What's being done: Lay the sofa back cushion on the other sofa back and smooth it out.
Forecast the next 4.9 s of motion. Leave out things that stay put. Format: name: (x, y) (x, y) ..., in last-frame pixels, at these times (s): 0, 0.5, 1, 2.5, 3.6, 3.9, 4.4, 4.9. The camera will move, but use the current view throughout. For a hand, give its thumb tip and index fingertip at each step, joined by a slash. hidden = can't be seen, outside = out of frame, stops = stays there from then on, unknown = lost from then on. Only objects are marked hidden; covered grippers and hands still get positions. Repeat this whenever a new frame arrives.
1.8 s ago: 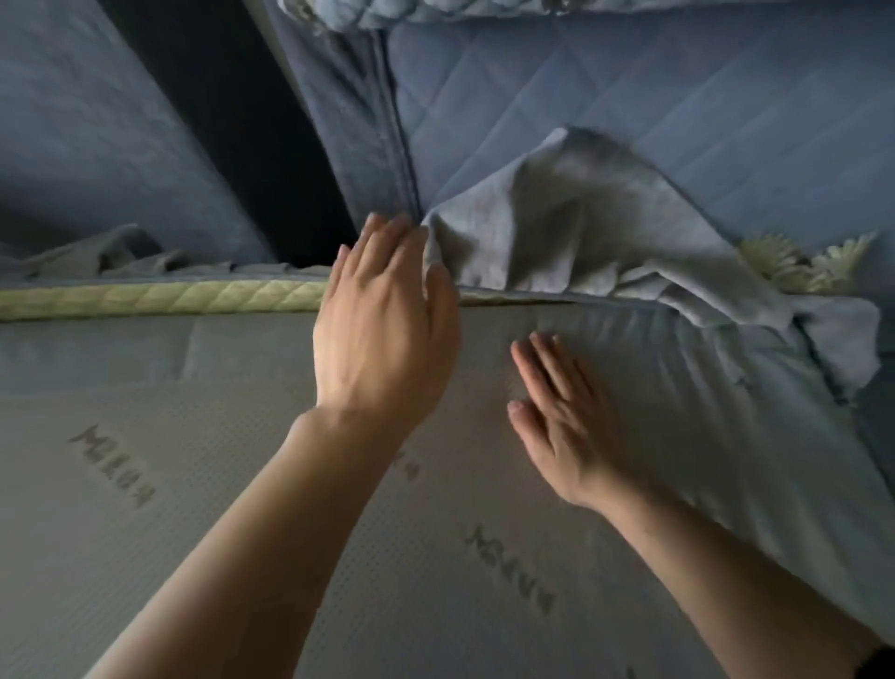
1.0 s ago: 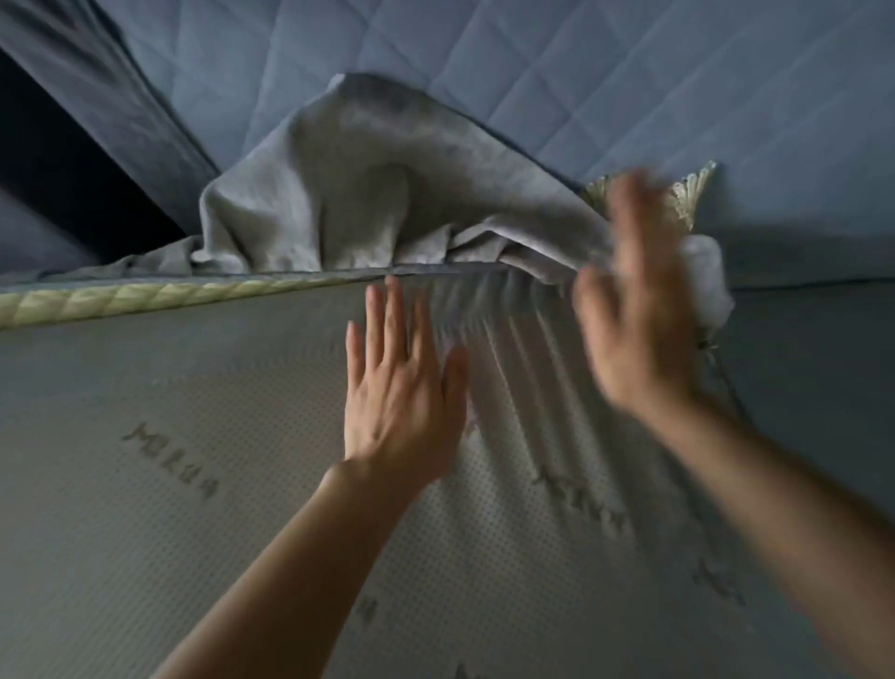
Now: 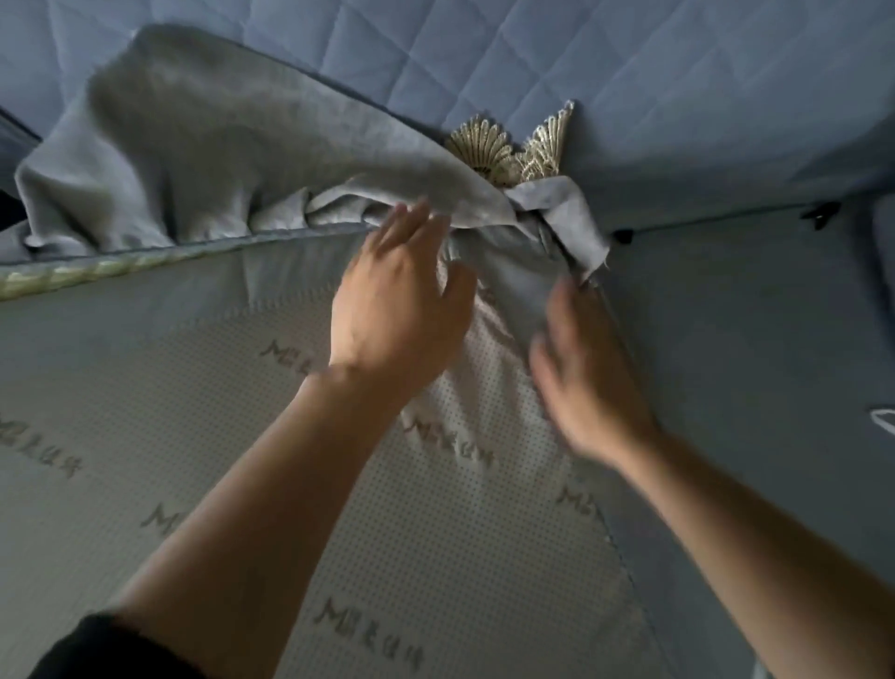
left hand: (454, 246)/(441, 198) (411, 357)/(362, 264) (242, 467)/(171, 353) unknown
right hand: (552, 300)/(582, 245) (500, 416)/(520, 344) (382, 501)/(401, 407) outside outside outside outside outside

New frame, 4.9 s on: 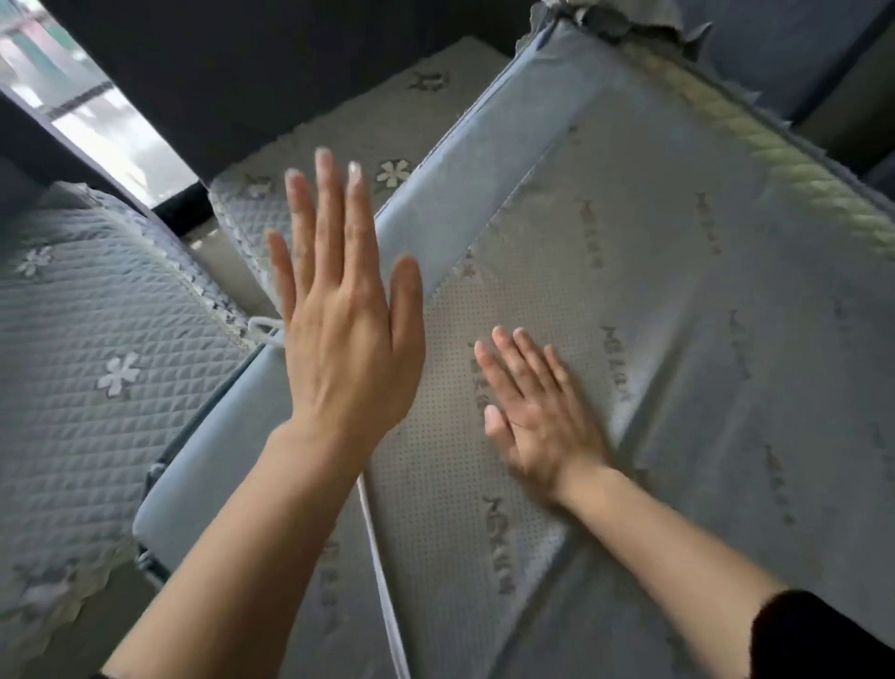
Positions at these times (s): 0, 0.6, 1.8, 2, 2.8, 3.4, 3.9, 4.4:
left hand: (393, 242)/(332, 156) (614, 411)/(577, 324) (881, 641)/(852, 550) outside outside outside outside outside
right hand: (491, 407)/(485, 344) (625, 486)/(625, 416) outside outside outside outside outside outside

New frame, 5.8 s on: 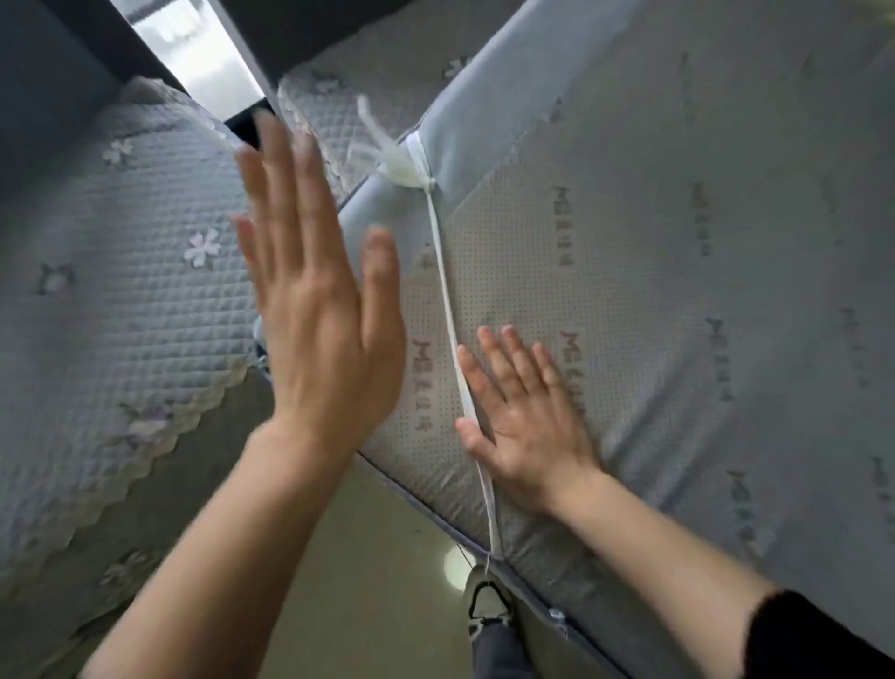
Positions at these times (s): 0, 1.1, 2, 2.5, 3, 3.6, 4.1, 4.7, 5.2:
gray quilted floral seat cushion: (685, 308) (685, 308) (739, 346) (839, 434) outside outside outside outside outside
left hand: (359, 220)/(280, 133) (340, 360)/(329, 309) (320, 469)/(329, 473) unknown
right hand: (471, 401)/(485, 327) (415, 460)/(402, 402) (460, 536)/(466, 517) unknown

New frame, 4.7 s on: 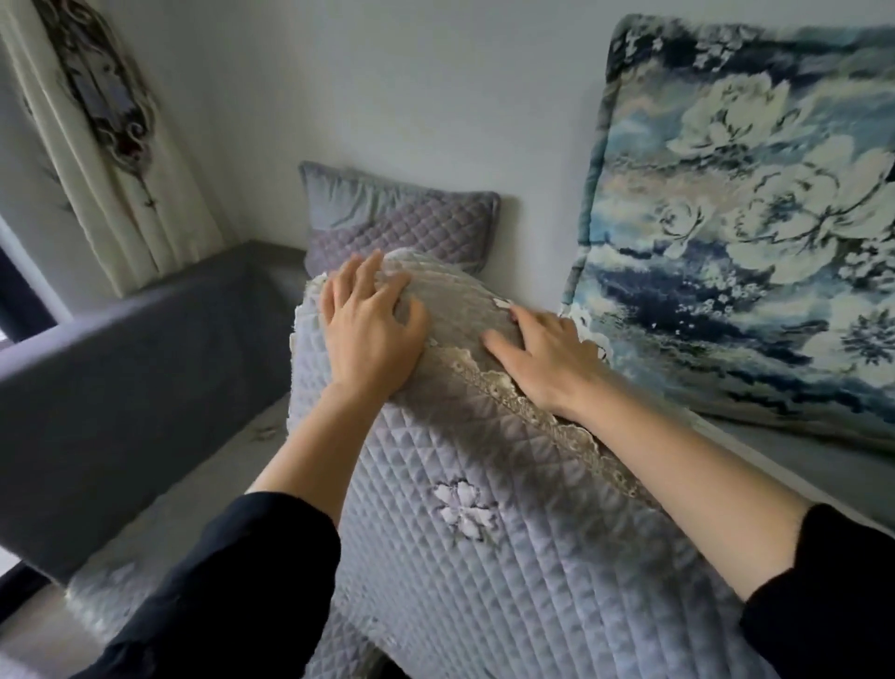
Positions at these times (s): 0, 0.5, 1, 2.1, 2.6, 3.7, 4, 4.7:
gray quilted floral seat cushion: (531, 518) (558, 489) (556, 507) (548, 553) (507, 526) (468, 540) (504, 589) (542, 668)
left hand: (411, 296)/(407, 266) (397, 268)/(385, 272) (483, 281)/(434, 277) (416, 342)/(387, 341) (453, 397)/(424, 375) (373, 467)/(355, 486) (409, 513)/(402, 528) (409, 607)/(408, 616)
right hand: (483, 326)/(505, 300) (484, 342)/(521, 284) (621, 303)/(609, 316) (594, 386)/(619, 426) (580, 417)/(593, 418) (380, 428)/(386, 427) (419, 472)/(428, 471) (486, 578)/(474, 555)

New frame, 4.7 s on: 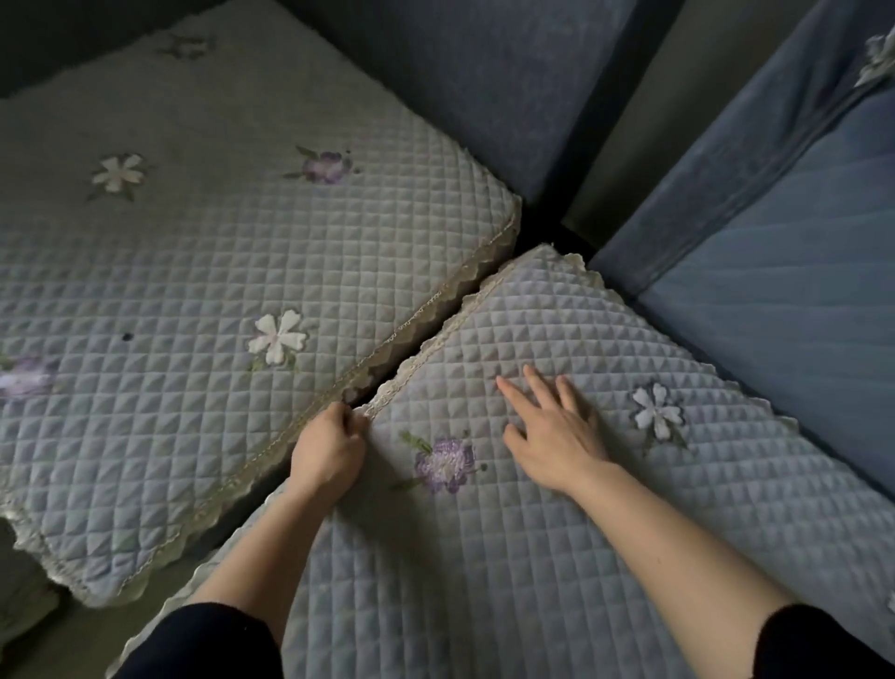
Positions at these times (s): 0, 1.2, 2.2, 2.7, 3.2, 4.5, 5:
gray quilted floral seat cushion: (545, 546) (617, 642) outside (563, 634) stops
left hand: (355, 411)/(352, 422) outside outside outside outside unknown
right hand: (505, 417)/(497, 371) outside outside outside outside unknown

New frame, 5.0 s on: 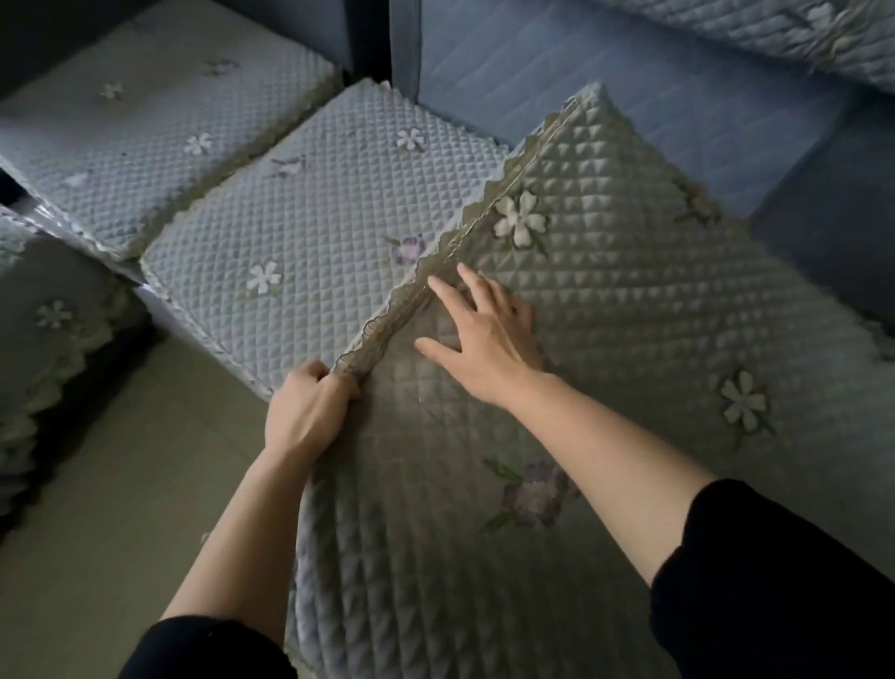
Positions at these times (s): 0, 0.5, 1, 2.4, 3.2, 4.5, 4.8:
gray quilted floral seat cushion: (601, 441) (638, 367) (609, 449) stops
left hand: (351, 386)/(342, 392) (564, 240)/(566, 206) (672, 109)/(688, 36) (809, 180)/(810, 114) (829, 286)/(807, 248) outside outside
right hand: (420, 334)/(429, 275) (606, 227)/(606, 208) (641, 223)/(653, 191) (760, 307)/(775, 278) (877, 350)/(887, 317) outside outside

